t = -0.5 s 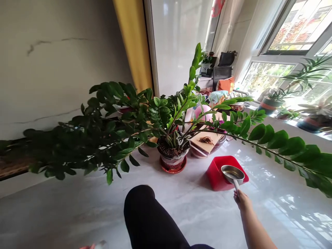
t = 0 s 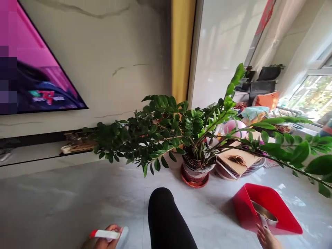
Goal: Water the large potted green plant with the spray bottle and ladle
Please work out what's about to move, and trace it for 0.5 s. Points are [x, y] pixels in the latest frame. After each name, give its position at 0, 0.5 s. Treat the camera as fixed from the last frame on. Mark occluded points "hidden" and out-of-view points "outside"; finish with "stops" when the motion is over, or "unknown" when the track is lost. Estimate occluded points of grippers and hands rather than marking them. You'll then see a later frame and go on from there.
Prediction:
metal ladle: [268, 210] [259, 210]

